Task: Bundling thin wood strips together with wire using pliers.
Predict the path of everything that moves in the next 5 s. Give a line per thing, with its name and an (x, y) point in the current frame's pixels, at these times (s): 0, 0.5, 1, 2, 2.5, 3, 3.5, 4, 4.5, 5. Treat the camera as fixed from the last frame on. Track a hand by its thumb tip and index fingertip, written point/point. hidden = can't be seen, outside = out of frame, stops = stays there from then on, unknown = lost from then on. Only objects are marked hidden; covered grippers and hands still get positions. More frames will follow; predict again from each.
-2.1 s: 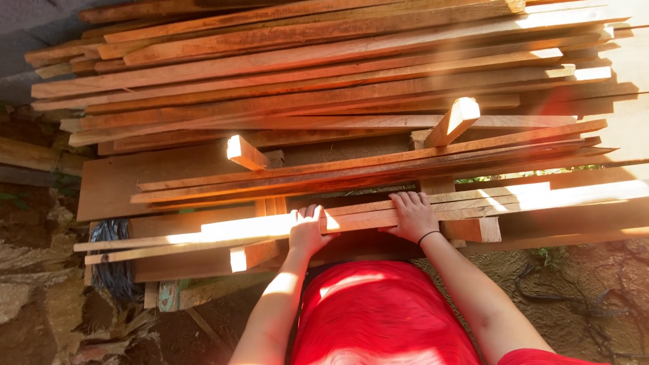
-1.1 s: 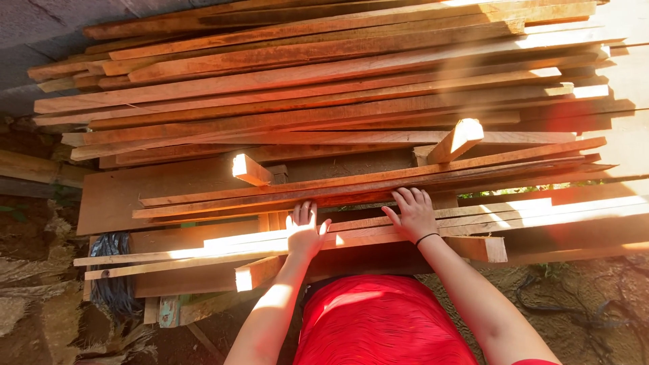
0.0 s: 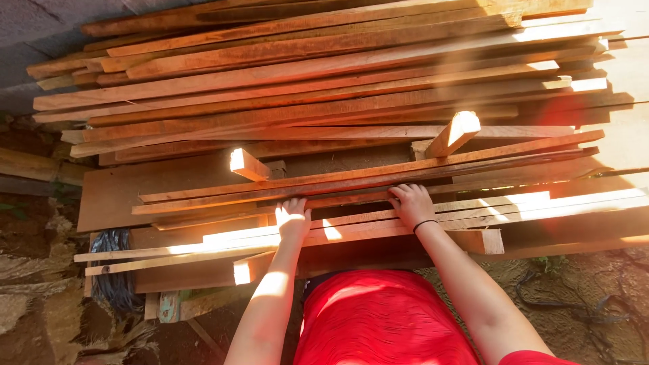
thin brown wood strip: (365, 185) (365, 185) (365, 185) (359, 185) (361, 214) (359, 241) (359, 242) (360, 240) stops
left hand: (310, 211)/(306, 202) (314, 215)/(304, 212) (309, 207)/(305, 193) (310, 208)/(303, 189) (311, 236)/(308, 222) (321, 255)/(317, 244) (317, 252)/(315, 243) (328, 257)/(324, 237) (327, 251)/(326, 243) (336, 252)/(326, 233)
right hand: (389, 201)/(390, 190) (378, 213)/(391, 203) (386, 191)/(390, 175) (382, 194)/(384, 180) (397, 227)/(396, 213) (393, 245)/(393, 232) (395, 242)/(399, 233) (394, 250)/(394, 229) (386, 244)/(388, 234) (385, 245)/(386, 225)

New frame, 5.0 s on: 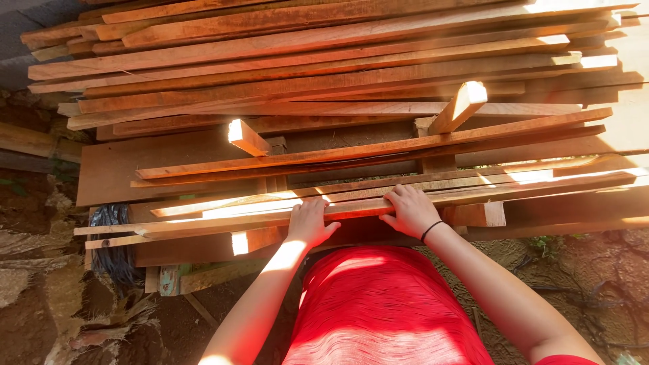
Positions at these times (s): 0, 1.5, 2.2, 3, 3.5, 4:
thin reddish wood strip: (368, 161) (368, 161) (367, 170) (371, 185) (366, 201) (369, 206)
left hand: (337, 224)/(327, 205) (331, 192)/(323, 178) (320, 176)/(311, 167) (317, 189)/(316, 182) (323, 211)/(319, 205) (325, 229)/(315, 209)
right hand: (386, 218)/(388, 198) (383, 180)/(386, 166) (383, 164)/(389, 158) (388, 180)/(390, 172) (387, 207)/(390, 199) (393, 222)/(391, 198)

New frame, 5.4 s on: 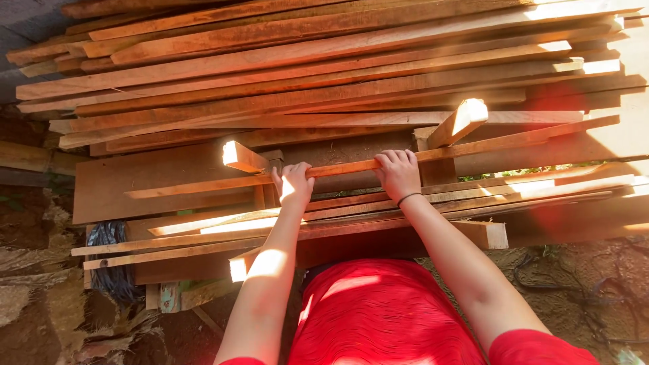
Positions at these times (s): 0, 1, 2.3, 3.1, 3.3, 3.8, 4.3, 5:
long orange wood strip: (370, 164) (368, 185) (368, 193) (370, 193) (370, 191) (369, 206) stops
left hand: (314, 180)/(311, 168) (313, 186)/(310, 192) (316, 207)/(313, 197) (316, 205)/(314, 195) (316, 203)/(315, 193) (335, 244)/(314, 207) (329, 244)/(310, 211) (327, 244)/(309, 214)
right hand: (375, 170)/(375, 155) (373, 179)/(385, 180) (380, 199)/(380, 188) (374, 200)/(377, 186) (375, 198)/(378, 187) (379, 237)/(379, 200) (385, 239)/(382, 201) (380, 239)/(392, 203)

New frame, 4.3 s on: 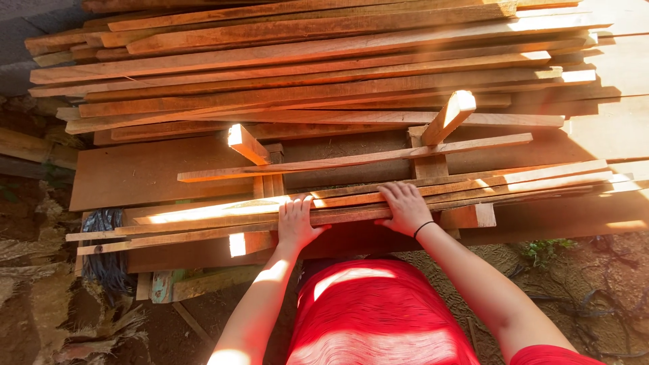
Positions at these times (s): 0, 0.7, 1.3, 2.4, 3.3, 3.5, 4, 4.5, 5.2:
bundle of thin wood strips: (350, 208) (352, 209) (349, 202) (349, 202) (352, 197) (353, 198) (353, 195) (348, 197) (338, 200)
short pale wood strip: (355, 159) (355, 159) (356, 158) (357, 173) (362, 181) (364, 182) (364, 180) (363, 180) (349, 176)
left hand: (327, 231)/(310, 197) (326, 230)/(309, 200) (317, 170)/(306, 154) (317, 170)/(310, 176) (318, 194)/(313, 184) (328, 195)/(316, 184) (327, 193)/(316, 180) (325, 222)/(311, 182) (310, 223)/(310, 224)
right hand: (382, 225)/(379, 187) (377, 224)/(389, 190) (377, 154)/(378, 146) (372, 163)/(381, 165) (378, 189)/(383, 173) (371, 212)/(383, 174) (384, 214)/(386, 172) stops

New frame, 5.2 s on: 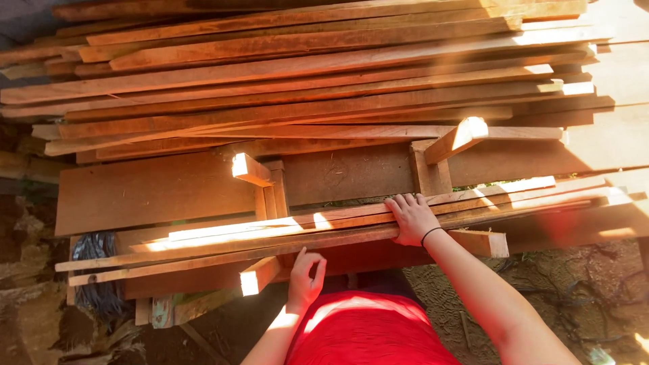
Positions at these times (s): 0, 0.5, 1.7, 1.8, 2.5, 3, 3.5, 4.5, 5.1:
bundle of thin wood strips: (345, 226) (341, 228) (341, 190) (340, 189) (350, 185) (353, 185) (350, 189) (353, 204) (356, 210)
short pale wood strip: (362, 210) (362, 210) (353, 171) (350, 170) (363, 165) (366, 165) (364, 171) (368, 190) (370, 193)
left hand: (323, 263)/(323, 264) (317, 260)/(331, 250) (315, 198)/(330, 188) (313, 199)/(329, 190) (340, 191)/(318, 168) (340, 185)/(318, 169) (316, 218)/(315, 171) (317, 230)/(319, 190) (318, 236)/(318, 197)
right hand: (394, 236)/(390, 198) (395, 237)/(389, 196) (389, 201)/(381, 160) (389, 201)/(382, 160) (386, 201)/(379, 160) (387, 201)/(380, 160) (388, 204)/(380, 164) (393, 221)/(381, 181) (358, 203)/(370, 197)

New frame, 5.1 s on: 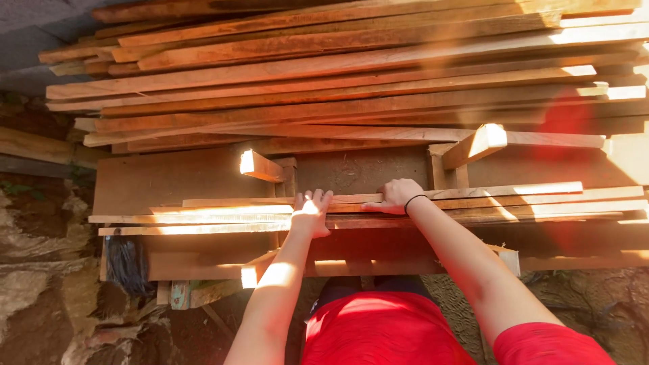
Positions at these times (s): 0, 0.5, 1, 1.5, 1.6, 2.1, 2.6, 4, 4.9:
bundle of thin wood strips: (365, 211) (360, 214) (363, 229) (365, 228) (362, 227) (353, 230) (357, 226) (279, 235) (215, 230)
short pale wood strip: (377, 198) (374, 202) (376, 217) (372, 215) (373, 215) (371, 219) (374, 209) (376, 177) (376, 177)
left hand: (324, 234)/(328, 195) (323, 239)/(327, 199) (325, 247)/(332, 207) (328, 247)/(331, 209) (329, 248)/(331, 209) (326, 250)/(330, 211) (329, 251)/(331, 209) (159, 245)/(153, 228) (112, 267)/(113, 267)
right hand: (367, 205)/(380, 200) (362, 204)/(379, 200) (369, 218)/(385, 211) (380, 245)/(382, 205) (381, 247)/(383, 205) (377, 250)/(379, 208) (381, 250)/(381, 207) (180, 217)/(176, 199) (108, 289)/(114, 278)

